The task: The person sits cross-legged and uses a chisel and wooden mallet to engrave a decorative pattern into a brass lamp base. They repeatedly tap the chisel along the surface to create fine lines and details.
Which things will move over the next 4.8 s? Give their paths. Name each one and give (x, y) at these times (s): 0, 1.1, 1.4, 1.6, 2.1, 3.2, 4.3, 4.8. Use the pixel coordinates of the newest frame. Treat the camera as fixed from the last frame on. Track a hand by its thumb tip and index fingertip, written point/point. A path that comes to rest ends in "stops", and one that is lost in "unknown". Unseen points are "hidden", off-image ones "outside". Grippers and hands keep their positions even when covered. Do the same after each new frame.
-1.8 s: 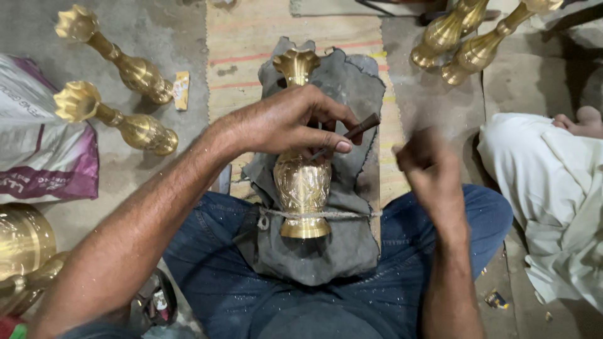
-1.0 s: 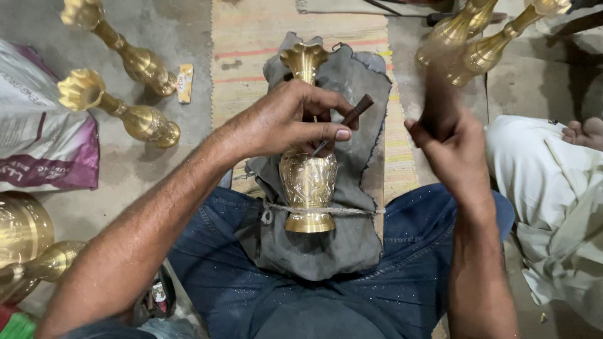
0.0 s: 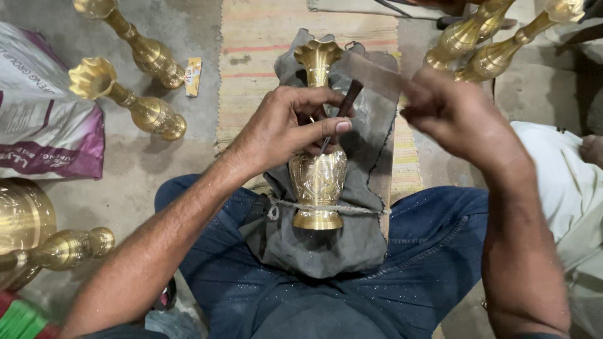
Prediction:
dark metal chisel: (342, 112) (336, 113) (335, 115) (335, 118) (257, 119) (283, 128) (284, 122) (283, 120)
wooden mallet stick: (391, 83) (387, 78) (384, 67) (383, 67) (321, 115) outside (299, 33) (310, 31)
left hand: (342, 125)/(344, 101) (339, 127)/(344, 112) (339, 130)/(345, 114) (338, 134)/(345, 116) (260, 117)/(257, 103) (300, 129)/(285, 133) (300, 125)/(288, 122) (300, 124)/(287, 117)
right hand: (405, 114)/(419, 92) (399, 101)/(401, 67) (397, 98)/(420, 76) (402, 102)/(424, 87) (322, 166)/(345, 117) (346, 27)/(365, 16) (350, 18)/outside (360, 39)/(356, 15)

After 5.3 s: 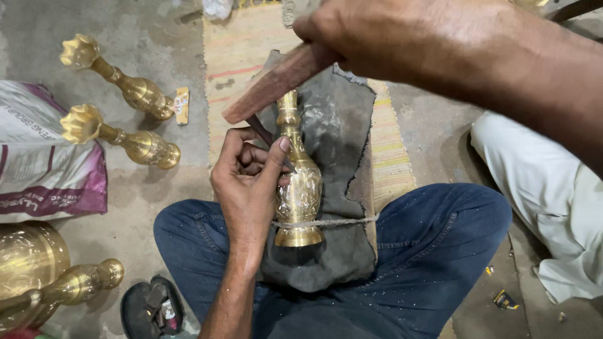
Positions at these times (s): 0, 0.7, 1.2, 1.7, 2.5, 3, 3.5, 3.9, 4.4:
dark metal chisel: (268, 138) (272, 136) (275, 135) (278, 135) (287, 136) (297, 140) (235, 129) (247, 132) (272, 148)
wooden mallet stick: (287, 78) (295, 72) (297, 27) (314, 71) (320, 38) (347, 38) (312, 134) (307, 127) (301, 77)
left hand: (283, 142)/(271, 138) (287, 141)/(274, 139) (291, 143)/(279, 140) (295, 149)/(281, 143) (303, 150)/(288, 139) (309, 157)/(295, 145) (236, 126)/(229, 117) (252, 128)/(249, 121) (287, 147)/(275, 149)
right hand: (318, 37)/(329, 20) (342, 66)/(344, 45) (350, 72)/(350, 56) (353, 77)/(360, 58) (367, 74)/(369, 63) (366, 84)/(373, 59) (321, 182)/(322, 128) (310, 176)/(315, 128) (340, 73)/(334, 49)

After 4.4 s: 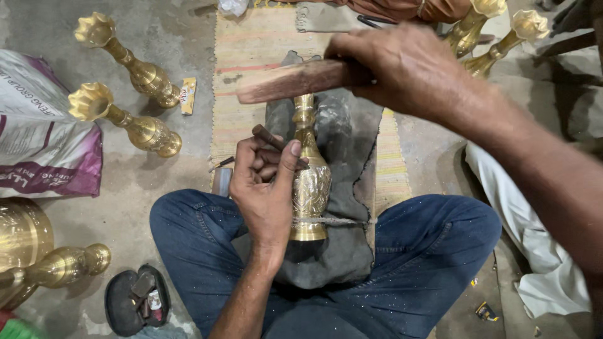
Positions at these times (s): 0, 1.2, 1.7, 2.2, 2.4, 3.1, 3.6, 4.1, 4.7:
dark metal chisel: (279, 145) (276, 145) (277, 140) (286, 132) (291, 132) (301, 128) (307, 128) (310, 131) (315, 132)
wooden mallet stick: (313, 79) (303, 93) (306, 58) (309, 33) (309, 48) (361, 53) (352, 86) (345, 92) (386, 75)
left hand: (295, 145)/(282, 146) (294, 149)/(280, 148) (297, 148)/(283, 144) (304, 141)/(290, 142) (305, 144)/(294, 138) (313, 143)/(302, 132) (317, 142)/(311, 129) (320, 144)/(313, 132) (321, 147)/(317, 131)
right hand: (351, 79)/(348, 56) (344, 37)/(356, 21) unknown

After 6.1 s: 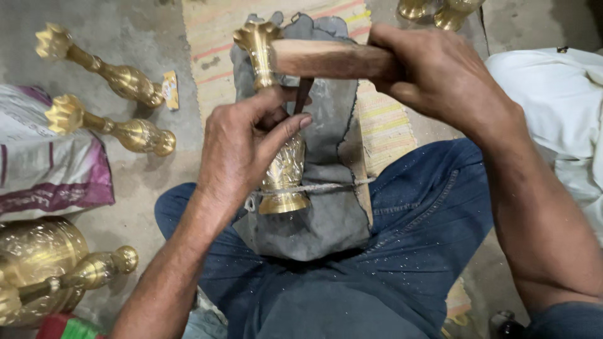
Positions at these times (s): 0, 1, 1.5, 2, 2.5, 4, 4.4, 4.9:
dark metal chisel: (301, 102) (297, 105) (298, 106) (297, 108) (295, 110) (298, 115) (301, 117) (302, 120)
wooden mallet stick: (344, 60) (352, 42) (394, 44) (386, 47) (344, 71) (393, 50) (349, 59) (377, 53)
left hand: (304, 122)/(293, 104) (305, 125)/(295, 97) (304, 128)/(296, 102) (304, 127)/(293, 102) (304, 127)/(291, 108) (304, 135)/(291, 114) (306, 139)/(293, 116) (308, 140)/(294, 116)
right hand: (375, 80)/(378, 42) (377, 82)/(390, 49) (380, 83)/(398, 64) (384, 90)/(402, 68) (378, 75)/(391, 49) (382, 90)/(397, 68) (381, 87)/(401, 65) (393, 97)/(406, 74)

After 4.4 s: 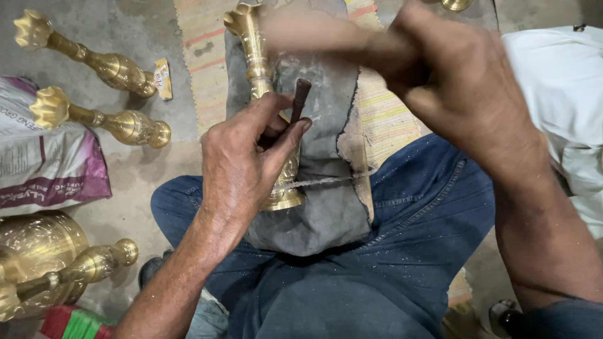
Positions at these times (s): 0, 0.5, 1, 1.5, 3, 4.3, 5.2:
dark metal chisel: (298, 106) (299, 110) (229, 174) (239, 116) (314, 100) (322, 115) (334, 126)
wooden mallet stick: (349, 42) (379, 35) (285, 95) (327, 70) (374, 64) (452, 50) (490, 81)
engraved brass lamp base: (281, 146) (281, 146) (268, 127) (255, 124) stops
left hand: (303, 129)/(289, 106) (305, 131)/(290, 105) (240, 165)/(221, 156) (258, 126)/(251, 103) (318, 124)/(305, 92) (319, 139)/(322, 103) (324, 150)/(333, 114)
right hand: (383, 73)/(404, 48) (396, 84)/(410, 58) (294, 148)/(298, 97) (326, 119)/(339, 88) (400, 87)/(418, 63) (402, 102)/(423, 90) (411, 113)/(426, 111)

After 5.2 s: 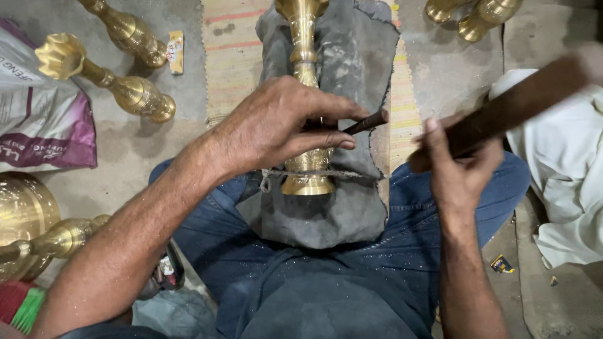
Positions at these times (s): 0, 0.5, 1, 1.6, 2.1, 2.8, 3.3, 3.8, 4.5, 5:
dark metal chisel: (360, 126) (361, 136) (360, 145) (352, 152) (238, 59) (325, 111) (336, 116) (336, 120) (342, 129) (352, 133)
wooden mallet stick: (504, 108) (476, 130) (447, 146) (482, 163) (319, 88) (404, 41) (373, 60) (379, 96) (391, 101) (412, 108)
engraved brass lamp base: (305, 108) (305, 108) (305, 108) (305, 108) (303, 110) (302, 96) stops
left hand: (346, 148)/(360, 114) (346, 155)/(367, 125) (338, 160)/(365, 134) (329, 162)/(362, 142) (240, 54)/(237, 30) (325, 135)/(323, 105) (334, 140)/(332, 104) (335, 139)/(327, 120) (343, 148)/(345, 118) (345, 154)/(351, 126)
right hand: (425, 127)/(439, 128) (435, 127)/(458, 123) (432, 137)/(452, 133) (430, 139)/(448, 145) (314, 149)/(342, 83) (376, 94)/(404, 65) (380, 88)/(397, 59) (401, 98)/(415, 94) (386, 84)/(402, 88) (392, 80)/(409, 84)

